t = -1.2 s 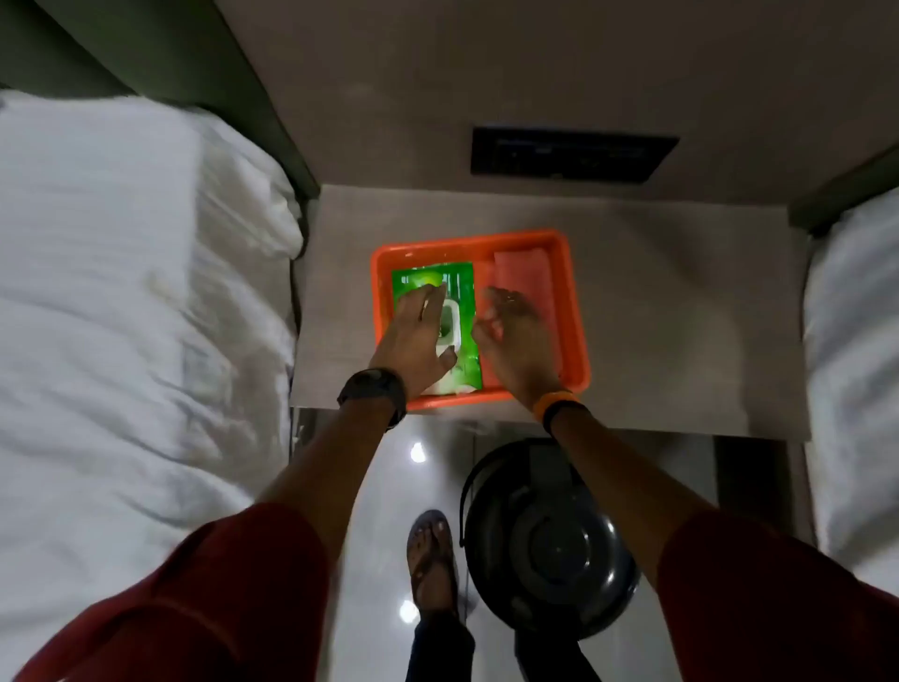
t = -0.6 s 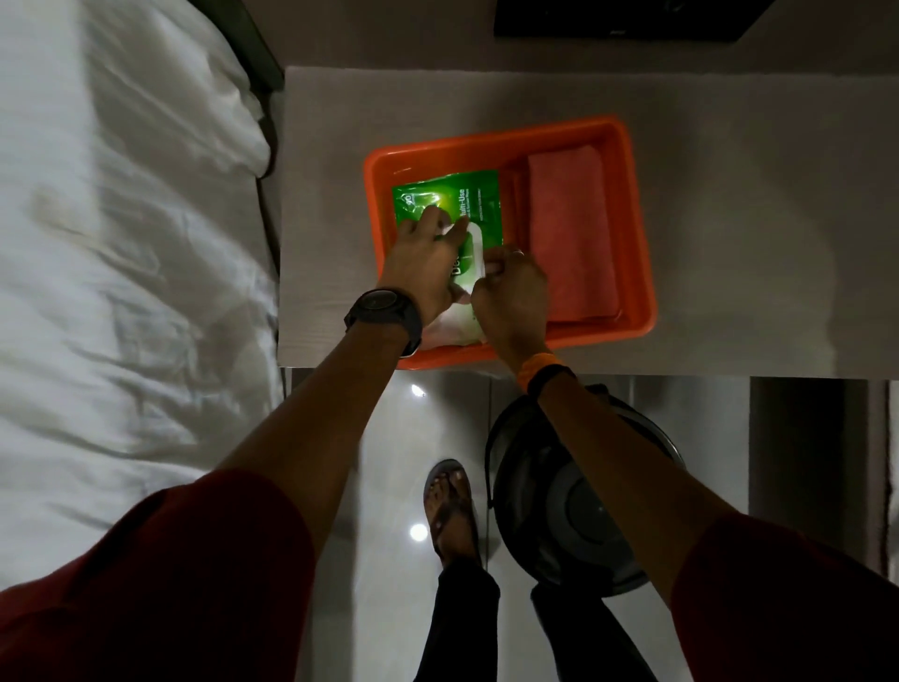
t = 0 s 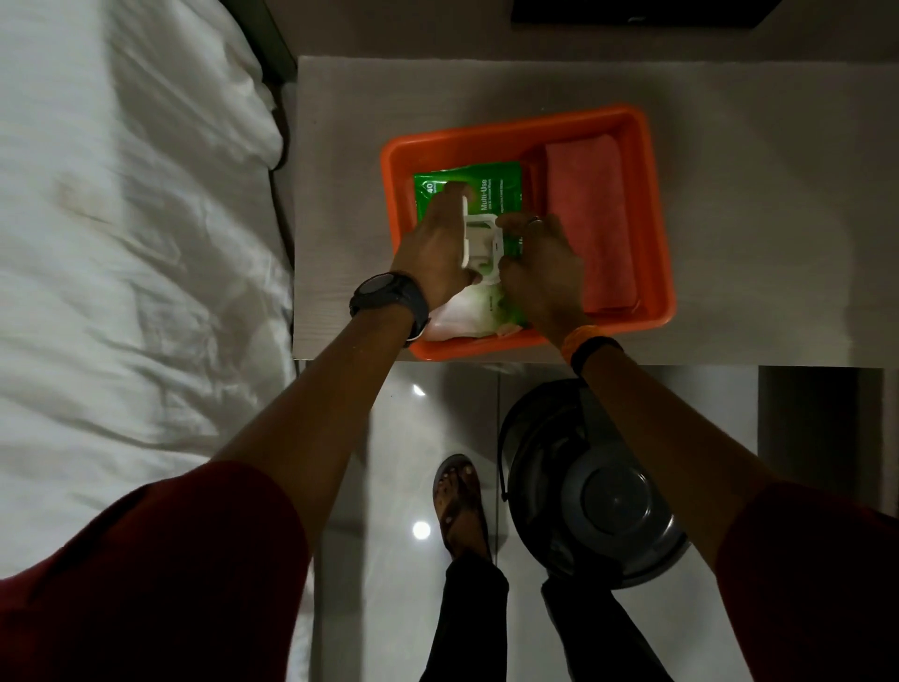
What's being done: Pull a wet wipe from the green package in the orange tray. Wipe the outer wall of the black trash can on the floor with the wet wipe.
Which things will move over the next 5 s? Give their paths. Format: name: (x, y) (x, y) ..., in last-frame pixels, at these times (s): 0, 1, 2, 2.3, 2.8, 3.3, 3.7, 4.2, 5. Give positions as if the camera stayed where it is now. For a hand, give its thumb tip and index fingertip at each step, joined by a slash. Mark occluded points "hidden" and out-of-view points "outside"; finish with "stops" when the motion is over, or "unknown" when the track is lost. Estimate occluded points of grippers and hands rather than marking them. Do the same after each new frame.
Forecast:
green wet wipe package: (471, 250) (459, 234) (360, 199) stops
white wet wipe: hidden (566, 293) (749, 515) (787, 496) (621, 520) (581, 507) (575, 512) (591, 467) (635, 480)
black pedal trash can: (601, 485) (601, 485) (584, 469) (570, 487) (577, 507) (564, 497) (563, 497) (568, 505) (525, 499)
left hand: (479, 280)/(467, 200) (476, 309)/(470, 288) (704, 493)/(697, 460) (689, 545)/(695, 500) (600, 582)/(607, 547) (554, 545)/(569, 519) (553, 545)/(562, 525) (584, 563)/(594, 544) (661, 551)/(649, 530)
right hand: (505, 261)/(501, 223) (597, 290)/(587, 285) (774, 515)/(768, 505) (810, 505)/(821, 514) (618, 555)/(611, 512) (598, 531)/(590, 490) (579, 561)/(567, 516) (595, 503)/(576, 472) (630, 469)/(599, 465)

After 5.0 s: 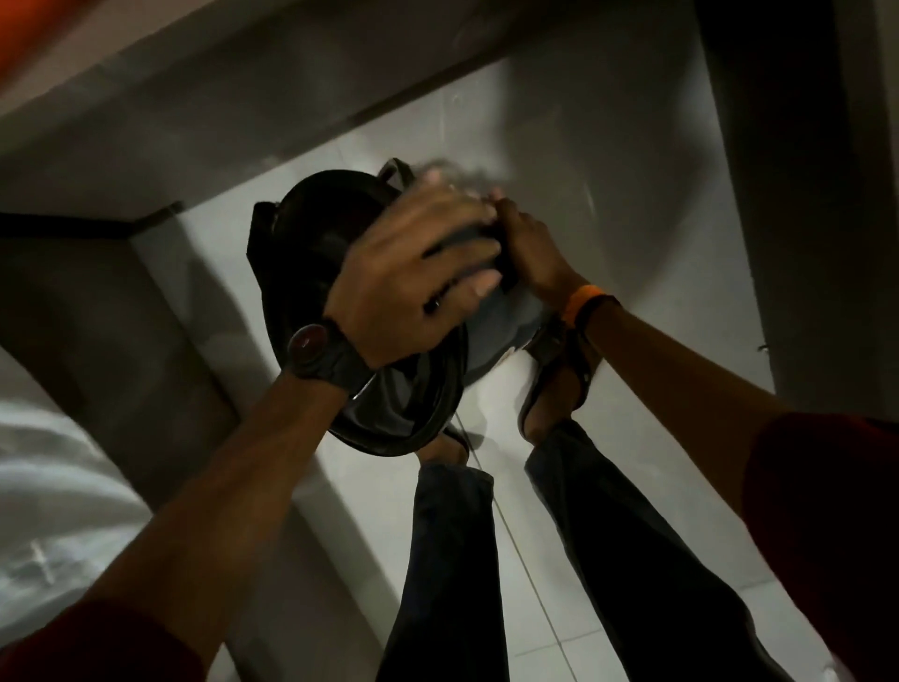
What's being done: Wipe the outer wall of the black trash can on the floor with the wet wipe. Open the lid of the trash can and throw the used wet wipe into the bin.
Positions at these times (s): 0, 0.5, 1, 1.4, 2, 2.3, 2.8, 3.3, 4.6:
white wet wipe: (500, 204) (548, 208) (529, 191) (523, 216) (494, 234) (576, 165) (577, 157) hidden (518, 367)
black pedal trash can: (405, 307) (431, 281) (433, 264) (420, 292) (457, 250) (445, 250) (444, 251) (444, 214) (375, 333)
left hand: (485, 249)/(485, 237) (501, 167)/(455, 195) (430, 126)/(409, 137) (522, 196)/(476, 215) (359, 126)/(331, 167) (333, 133)/(311, 166) (387, 115)/(361, 162) (556, 331)/(528, 337) (32, 156)/(5, 66)
right hand: (487, 192)/(462, 215) (558, 197)/(535, 209) (546, 164)/(525, 162) (544, 250)/(497, 240) (492, 301)/(463, 255) (567, 193)/(568, 168) (578, 179)/(580, 169) (572, 300)/(570, 307) (538, 370)/(529, 356)

